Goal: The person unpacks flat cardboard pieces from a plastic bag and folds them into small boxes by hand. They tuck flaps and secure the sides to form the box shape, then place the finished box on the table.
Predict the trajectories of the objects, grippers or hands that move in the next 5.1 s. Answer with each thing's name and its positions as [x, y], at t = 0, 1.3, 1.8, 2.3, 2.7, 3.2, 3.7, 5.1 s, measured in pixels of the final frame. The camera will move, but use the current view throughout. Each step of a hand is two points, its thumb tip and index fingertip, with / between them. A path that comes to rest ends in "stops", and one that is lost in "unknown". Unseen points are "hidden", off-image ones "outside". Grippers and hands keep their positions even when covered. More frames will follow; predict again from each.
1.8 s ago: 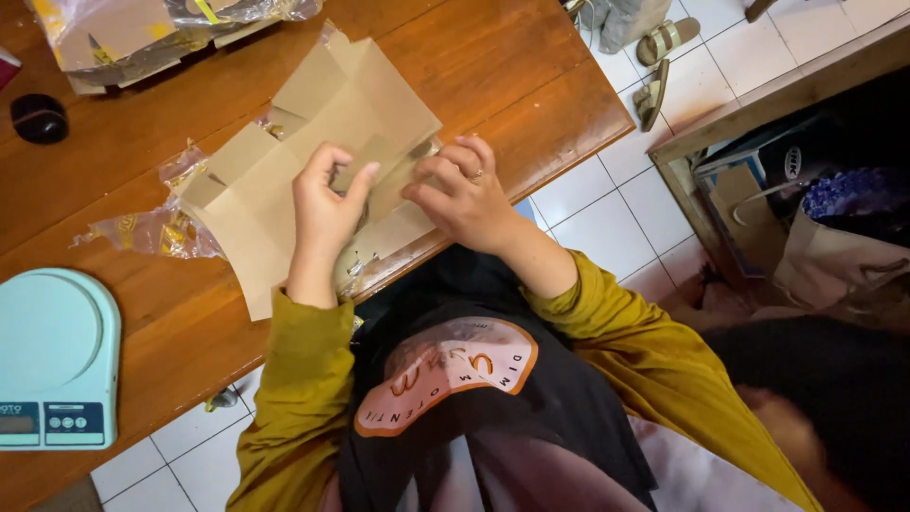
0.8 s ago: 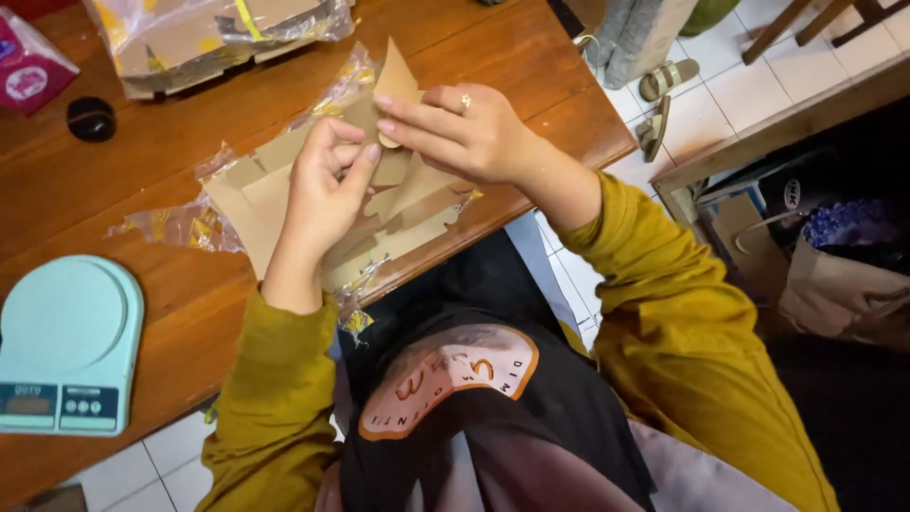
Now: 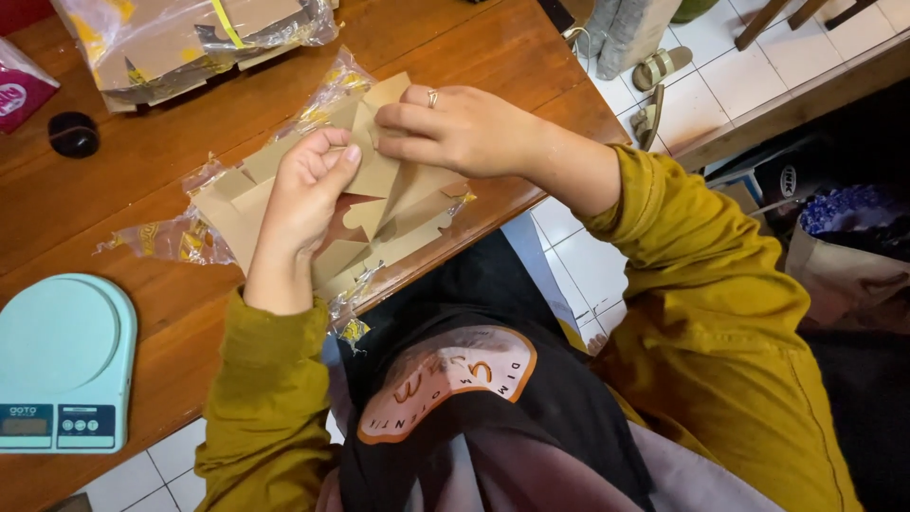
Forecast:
brown cardboard box blank: [373, 159] [303, 144] [303, 152] [302, 164] [363, 199] [319, 202] [317, 174] [311, 221]
left hand: [357, 149]/[356, 145] [302, 160]/[269, 134] [332, 183]/[316, 169] [364, 196]/[328, 229] [362, 282]/[326, 224] [257, 222]/[278, 190] [343, 235]/[293, 181] [323, 240]/[325, 238]
right hand: [402, 140]/[384, 138] [327, 199]/[342, 189] [345, 164]/[359, 171] [346, 187]/[354, 192] [412, 115]/[365, 65] [343, 219]/[342, 194] [331, 213]/[303, 198] [361, 245]/[347, 236]

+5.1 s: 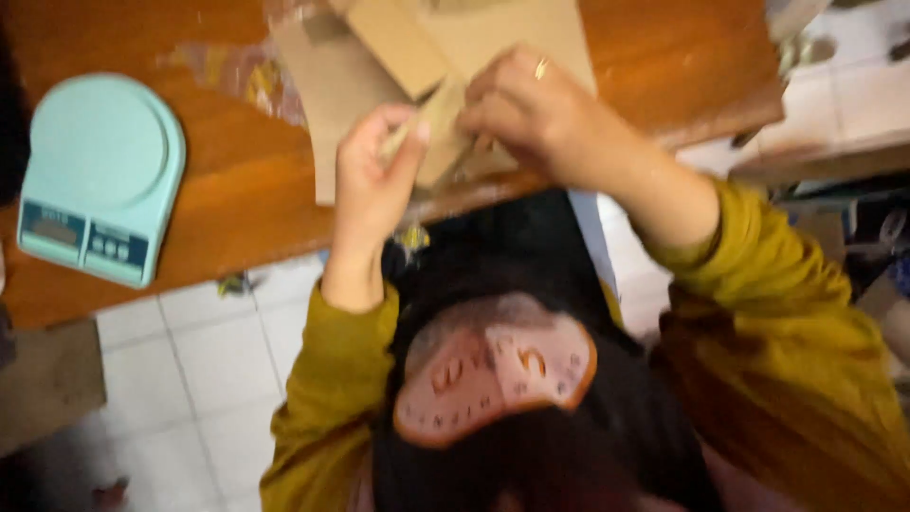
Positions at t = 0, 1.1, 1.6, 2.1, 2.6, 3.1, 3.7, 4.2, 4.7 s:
brown cardboard box blank: [419, 92] [409, 101] [413, 145] [388, 168] [382, 136] [398, 29] [420, 60] [400, 55] [401, 83]
left hand: [421, 124]/[421, 123] [405, 128]/[411, 99] [449, 163]/[425, 137] [461, 163]/[416, 132] [456, 159]/[419, 121] [468, 144]/[476, 98] [455, 101]/[411, 45] [429, 98]/[428, 84] [452, 134]/[451, 117]
right hand: [481, 136]/[459, 122] [435, 217]/[428, 177] [479, 162]/[510, 177] [500, 160]/[509, 157] [478, 161]/[496, 165] [535, 94]/[527, 91] [482, 81]/[476, 73] [478, 111]/[478, 110] [476, 122]/[475, 117]

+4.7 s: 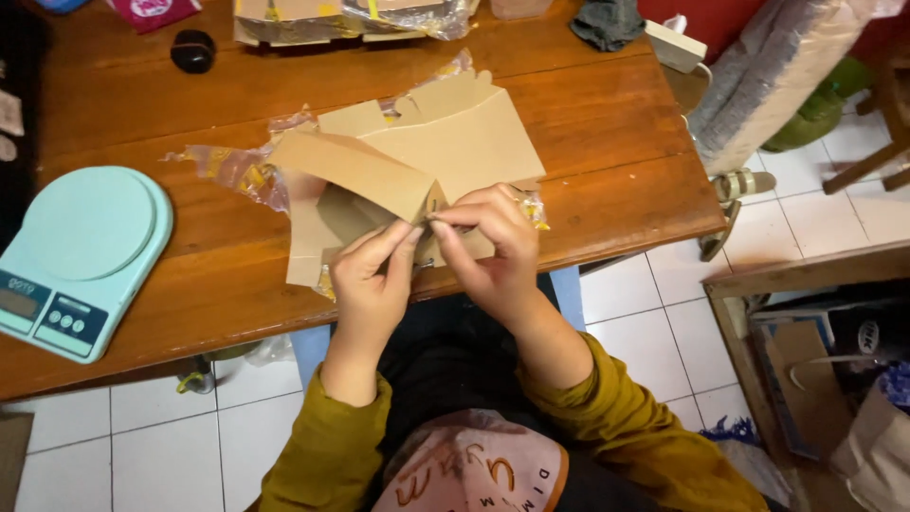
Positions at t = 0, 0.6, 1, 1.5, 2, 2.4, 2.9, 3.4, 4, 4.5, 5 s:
brown cardboard box blank: [373, 188] [382, 201] [382, 210] [372, 209] [372, 213] [423, 239] [423, 143] [357, 222] [350, 220] [344, 238] [341, 234]
left hand: [419, 232]/[419, 218] [424, 247]/[417, 234] [430, 247]/[418, 234] [420, 254]/[417, 233] [374, 255]/[373, 245] [337, 271]/[339, 247] [405, 193]/[379, 222] [422, 208]/[426, 210] [409, 209]/[424, 217] [397, 221]/[414, 225] [398, 228]/[410, 218]
right hand: [434, 220]/[432, 216] [437, 232]/[447, 231] [436, 243]/[445, 241] [434, 255]/[436, 256] [436, 295]/[413, 277] [502, 181]/[484, 171] [460, 185]/[445, 191] [440, 209]/[451, 214] [421, 215]/[424, 217] [414, 226]/[418, 230] [416, 245]/[424, 244]

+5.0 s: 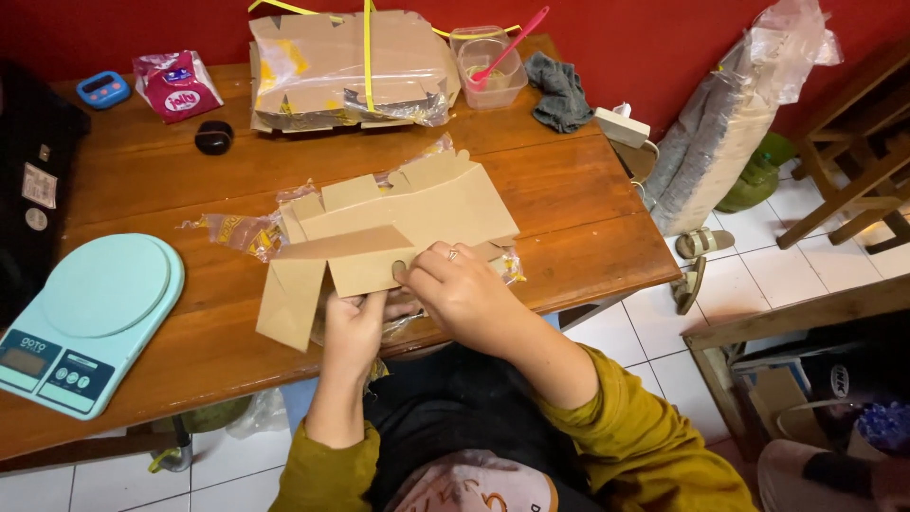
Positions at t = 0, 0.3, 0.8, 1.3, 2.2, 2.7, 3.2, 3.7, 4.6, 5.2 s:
brown cardboard box blank: [338, 277] [335, 281] [335, 279] [324, 276] [331, 259] [313, 279] [359, 271] [385, 296] [417, 350] [407, 365]
left hand: [388, 274]/[399, 265] [387, 276]/[400, 265] [388, 288]/[398, 278] [377, 276]/[390, 263] [340, 283]/[326, 254] [315, 292]/[281, 267] [311, 291]/[325, 263] [278, 283]/[279, 228] [355, 284]/[366, 290] [354, 282]/[366, 298]
right hand: [404, 283]/[412, 284] [404, 279]/[406, 280] [402, 273]/[407, 280] [396, 279]/[399, 283] [380, 311]/[371, 301] [392, 302]/[396, 245] [431, 282]/[431, 233] [451, 253]/[453, 217] [437, 259]/[436, 264] [435, 269]/[430, 282]

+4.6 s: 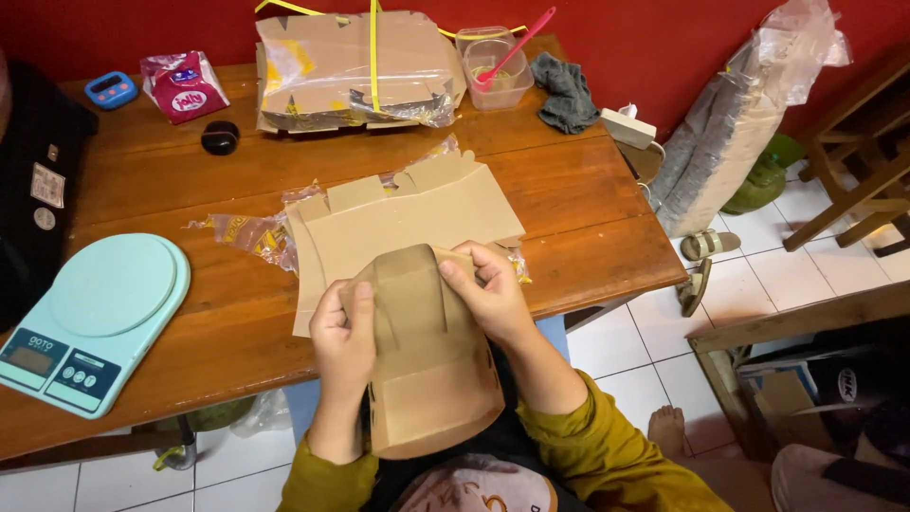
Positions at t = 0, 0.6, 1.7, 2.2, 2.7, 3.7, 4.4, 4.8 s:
brown cardboard box blank: [424, 353] [414, 368] [455, 376] [534, 248] [584, 161] [560, 138] stops
brown cardboard box blank: [398, 230] [398, 230] [398, 230] [398, 230] [398, 230] [398, 230] [413, 231] [414, 210]
left hand: [362, 286]/[373, 292] [361, 284]/[374, 300] [416, 280]/[425, 288] [512, 169]/[512, 166] [585, 152]/[561, 90] [411, 317]/[405, 270] [409, 306]/[398, 270] [434, 291]/[419, 228]
right hand: [445, 261]/[444, 266] [443, 271]/[437, 285] [476, 276]/[468, 287] [596, 249]/[601, 209] [628, 201]/[628, 185] [457, 277]/[450, 260] [473, 239]/[463, 241] [455, 232]/[451, 237]

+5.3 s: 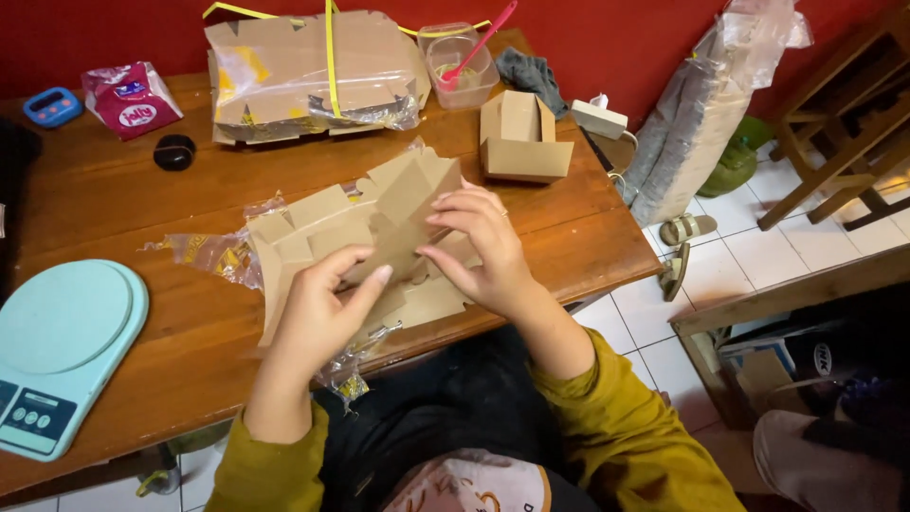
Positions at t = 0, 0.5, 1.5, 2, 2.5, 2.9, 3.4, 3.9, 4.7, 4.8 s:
brown cardboard box blank: [398, 235] [383, 242] [389, 230] [364, 232] [358, 232] [345, 236] [348, 234] [410, 247] [393, 224] [383, 221]
left hand: [385, 274]/[380, 251] [385, 260]/[385, 243] [401, 271]/[398, 254] [363, 237]/[356, 209] [384, 253]/[377, 250] [375, 261]/[367, 257] [407, 290]/[389, 269] [369, 315]/[382, 288] [387, 316]/[368, 261] [380, 305]/[368, 297]
right hand: [418, 252]/[429, 220] [415, 259]/[396, 246] [419, 262]/[421, 248] [390, 300]/[397, 286] [397, 247]/[408, 248] [404, 257]/[405, 250] [419, 274]/[402, 283] [456, 241]/[443, 256] [383, 267]/[365, 264] [391, 275]/[375, 264]

